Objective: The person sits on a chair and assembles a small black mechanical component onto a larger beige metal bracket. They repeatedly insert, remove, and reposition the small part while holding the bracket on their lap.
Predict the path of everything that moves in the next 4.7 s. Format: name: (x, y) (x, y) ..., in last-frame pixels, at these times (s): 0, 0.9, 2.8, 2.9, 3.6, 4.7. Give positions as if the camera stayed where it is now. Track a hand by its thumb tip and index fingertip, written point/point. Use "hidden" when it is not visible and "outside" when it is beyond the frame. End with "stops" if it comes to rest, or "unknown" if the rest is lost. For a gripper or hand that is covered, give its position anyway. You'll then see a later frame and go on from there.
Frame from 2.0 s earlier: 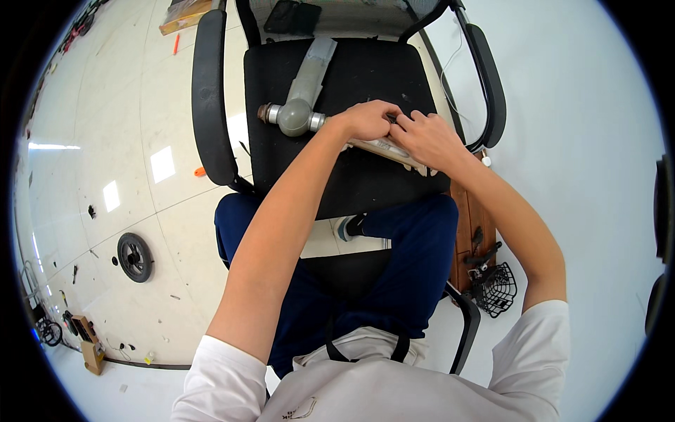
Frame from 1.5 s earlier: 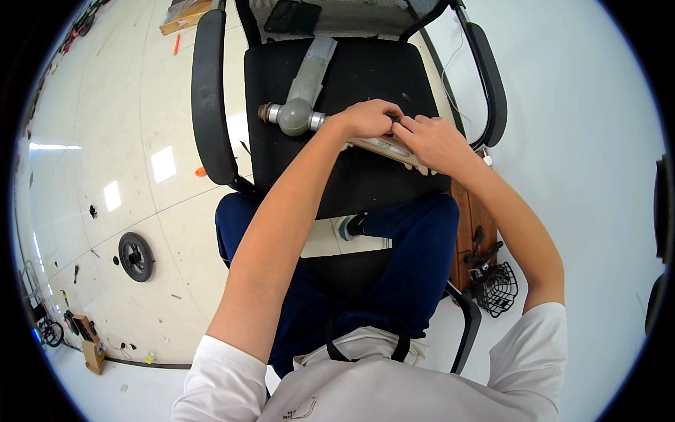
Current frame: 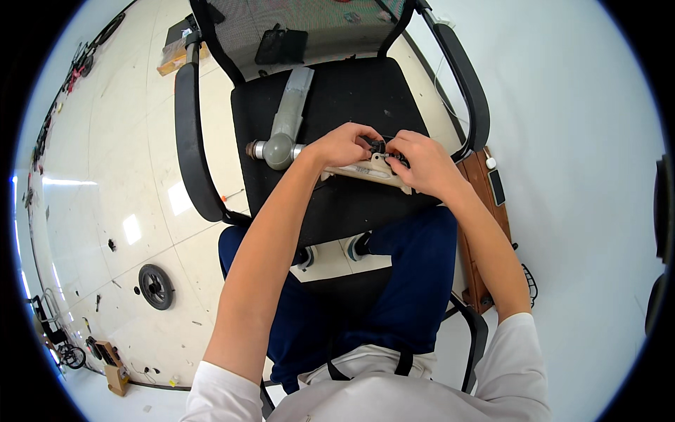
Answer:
black brake caliper: (382, 149) (367, 141) (365, 144) (365, 142) (366, 142) (371, 145)
right hand: (393, 159)/(393, 152) (388, 161)/(385, 152) (384, 162)/(383, 152) (384, 161)/(383, 151) (379, 159)/(384, 153) (386, 149)/(404, 150)

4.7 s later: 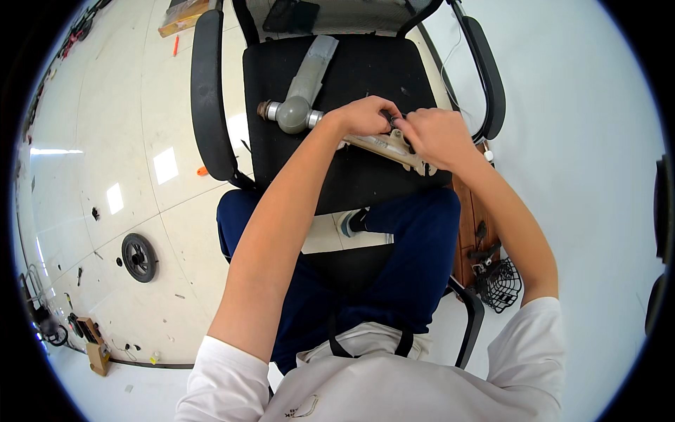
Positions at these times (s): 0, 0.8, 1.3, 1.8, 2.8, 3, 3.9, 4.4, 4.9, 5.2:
beige metal fork with grey stem: (353, 139) (353, 139) (353, 139) (360, 128) (333, 156) (333, 157) (378, 204) stops
black brake caliper: (391, 119) (393, 187) stops
black hex key: hidden (372, 105) (384, 107) (410, 95) (405, 150) (405, 153) (400, 145) (401, 161) (402, 162) (397, 165)
left hand: (383, 129)/(397, 122) (313, 165)/(311, 161) (356, 156)/(350, 151) (380, 135)/(381, 138) (361, 161)/(363, 162) (362, 161)/(363, 162) (391, 133)/(398, 131) (410, 135)/(415, 126) (398, 132)/(394, 130) (391, 141)/(392, 142)
right hand: (403, 126)/(420, 129) (423, 101)/(426, 104) (392, 112)/(381, 108) (407, 102)/(409, 103) (387, 155)/(387, 153) (386, 155)/(387, 155) (381, 142)/(384, 140) (379, 145)/(384, 141) (377, 143)/(387, 147) (378, 148)/(378, 141)

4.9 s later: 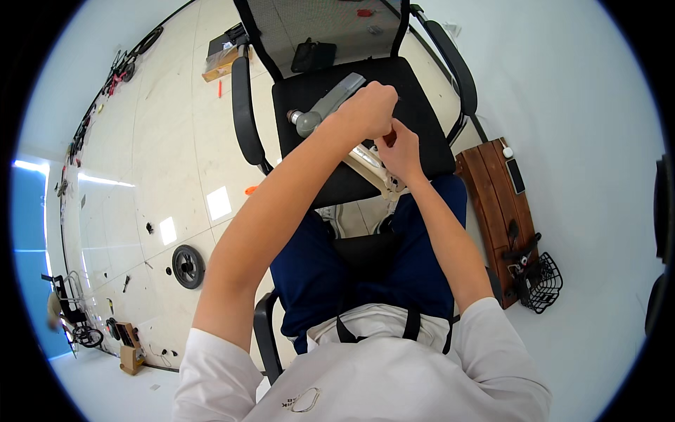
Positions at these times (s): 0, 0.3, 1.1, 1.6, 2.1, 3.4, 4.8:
beige metal fork with grey stem: (356, 158) (356, 158) (356, 158) (356, 158) (356, 158) (356, 158) (338, 139)
black hex key: (387, 138) (382, 140) (380, 134) (382, 128) (379, 139) (382, 143) (377, 150)
left hand: (383, 118)/(380, 118) (377, 125)/(378, 126) (367, 131)/(376, 133) (382, 114)/(381, 107) (376, 127)/(384, 122) (372, 130)/(379, 129) (360, 161)/(364, 173)
right hand: (374, 135)/(383, 136) (375, 138)/(376, 134) (374, 133)/(377, 130) (372, 136)/(379, 136) (377, 136)/(376, 131) (388, 138)/(385, 115) (389, 150)/(402, 139)

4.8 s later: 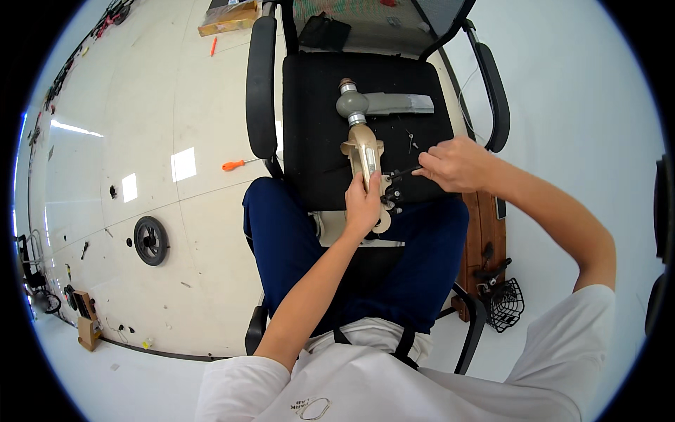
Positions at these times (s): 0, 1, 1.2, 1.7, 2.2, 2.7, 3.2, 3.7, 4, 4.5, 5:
black hex key: (407, 171) (384, 166) (407, 146) (408, 199) (413, 200) (409, 201) (408, 201) (398, 205) (400, 202) (404, 204) (401, 185)
left hand: (377, 171)/(375, 182) (368, 163)/(359, 175) (362, 170)/(356, 182) (367, 187)/(371, 194) (367, 192)/(372, 194) (368, 191)/(372, 194) (380, 199)/(376, 198) (374, 198)/(374, 199) (374, 198)/(373, 199) (365, 197)/(363, 197) (357, 191)/(356, 194)
right hand: (420, 174)/(437, 167) (395, 151)/(403, 151) (435, 139)/(435, 147) (427, 194)/(428, 197) (434, 198)/(434, 200) (427, 199)/(429, 198) (427, 199)/(428, 202) (419, 220)/(406, 199) (415, 189)/(418, 199) (431, 182)/(421, 199) (390, 187)/(385, 183)

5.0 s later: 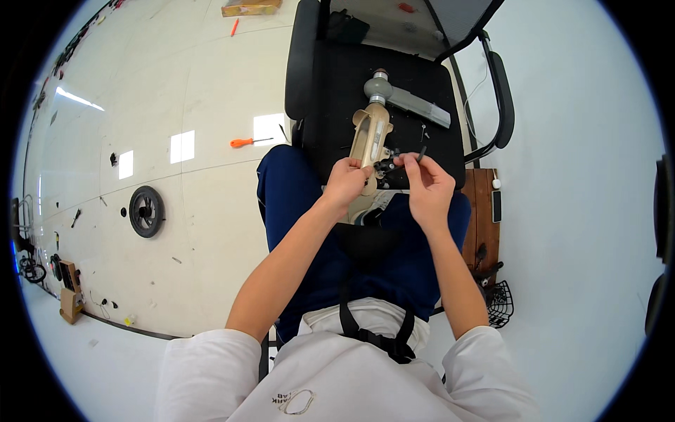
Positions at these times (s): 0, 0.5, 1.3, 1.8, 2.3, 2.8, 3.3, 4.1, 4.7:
black hex key: (418, 157) (396, 116) (402, 171) (405, 197) (408, 222) hidden hidden hidden (400, 206)
right hand: (409, 157)/(403, 155) (390, 121)/(385, 128) (398, 174)/(405, 184) (395, 178)/(401, 181) (397, 172)/(397, 186) (404, 177)/(409, 177) (402, 181)/(406, 176) (403, 179)/(399, 174) (395, 177)/(391, 185)

